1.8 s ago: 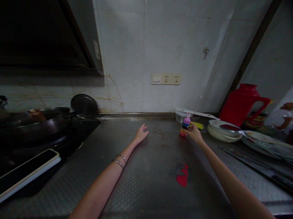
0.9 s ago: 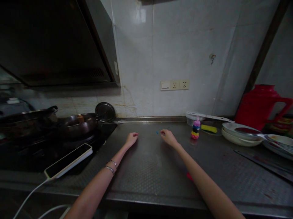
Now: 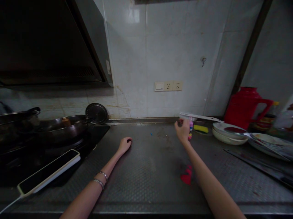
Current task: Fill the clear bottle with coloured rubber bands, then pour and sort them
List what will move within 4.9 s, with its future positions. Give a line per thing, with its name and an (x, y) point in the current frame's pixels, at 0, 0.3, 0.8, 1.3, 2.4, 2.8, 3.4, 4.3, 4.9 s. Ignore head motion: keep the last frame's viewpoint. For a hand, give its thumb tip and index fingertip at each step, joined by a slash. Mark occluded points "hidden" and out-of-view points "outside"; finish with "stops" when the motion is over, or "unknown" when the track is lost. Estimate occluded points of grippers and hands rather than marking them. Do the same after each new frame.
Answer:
clear bottle of coloured rubber bands: (190, 133) (188, 131) (157, 133) (150, 137) (149, 140) stops
pink bottle cap with loop: (191, 124) (190, 124) (157, 126) (149, 129) stops
left hand: (130, 142)/(133, 140) (130, 142)/(133, 140) (144, 138)/(142, 132) (152, 138)/(151, 135) (151, 140)/(151, 138) stops
right hand: (177, 124)/(179, 120) (185, 130)/(194, 126) (156, 136)/(158, 134) (150, 141)/(149, 136) (146, 132)/(148, 130) (144, 130)/(143, 125) (143, 130)/(147, 126) (145, 132)/(145, 126) (144, 132)/(148, 127)

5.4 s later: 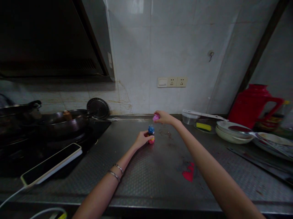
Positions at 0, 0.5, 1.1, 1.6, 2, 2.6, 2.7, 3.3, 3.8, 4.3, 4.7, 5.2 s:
pink bottle cap with loop: (156, 118) (163, 136) (163, 137) (163, 137) (163, 137) (163, 137) (163, 137) (154, 120) (151, 124) (151, 126) stops
right hand: (155, 123)/(154, 117) (161, 141)/(161, 135) (154, 130)/(153, 126) (154, 130)/(152, 127) (153, 121)/(151, 118) (159, 130)/(158, 127) (161, 138)/(159, 132) (155, 122)/(152, 117) (152, 126)/(148, 122) (152, 127)/(147, 124) (148, 121)/(148, 118) (159, 118)/(153, 118)

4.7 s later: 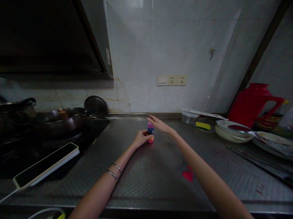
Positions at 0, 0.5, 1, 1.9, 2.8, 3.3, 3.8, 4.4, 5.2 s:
clear bottle of coloured rubber bands: (151, 135) (150, 135) (150, 135) (151, 135) (153, 133) (188, 126) (192, 129) stops
pink bottle cap with loop: (151, 125) (151, 125) (151, 125) (152, 125) (154, 125) (190, 119) (194, 122) stops
left hand: (153, 136)/(153, 133) (153, 136)/(153, 134) (153, 136)/(153, 134) (153, 136)/(153, 133) (153, 139)/(154, 134) (138, 132)/(139, 128) (136, 132)/(138, 130) (137, 133)/(139, 131) (141, 136)/(143, 133)
right hand: (148, 120)/(148, 116) (159, 117)/(153, 117) (159, 121)/(154, 119) (150, 128)/(153, 118) (151, 132)/(151, 131) (184, 122)/(187, 124) (188, 126)/(192, 126) (185, 129)/(193, 126) (151, 138)/(152, 135)

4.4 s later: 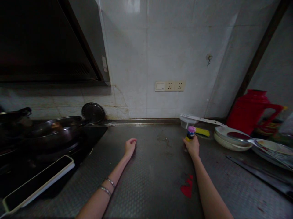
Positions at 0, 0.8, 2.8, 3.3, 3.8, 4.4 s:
right hand: (184, 138)/(192, 135) (149, 148)/(150, 144) (150, 148)/(150, 144) (150, 148)/(150, 144) (152, 141)/(151, 135) (183, 135)/(195, 126)

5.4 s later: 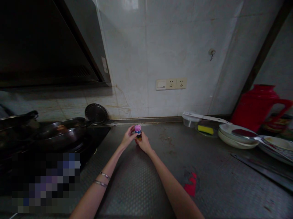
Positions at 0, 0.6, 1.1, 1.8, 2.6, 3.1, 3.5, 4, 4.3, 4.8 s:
pink bottle cap with loop: (138, 129) (132, 130) stops
left hand: (137, 133)/(135, 126) (134, 134)/(133, 129) (134, 134)/(133, 129) (135, 134)/(133, 129) (135, 134)/(134, 130) (135, 133)/(131, 131) (129, 132)/(126, 130) (128, 131)/(126, 127) (124, 130)/(125, 128) (124, 130)/(126, 127)
right hand: (136, 139)/(137, 135) (131, 141)/(132, 136) stops

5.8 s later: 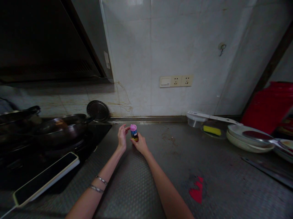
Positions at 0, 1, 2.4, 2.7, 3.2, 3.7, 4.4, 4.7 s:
pink bottle cap with loop: (133, 127) (133, 127) (131, 119) (126, 125) (126, 132) stops
left hand: (123, 128)/(126, 125) (122, 127)/(124, 125) (134, 122)/(132, 115) (130, 127)/(128, 123) (129, 133)/(128, 129) (128, 129)/(127, 125) (133, 130)/(134, 130) (133, 131)/(133, 131)

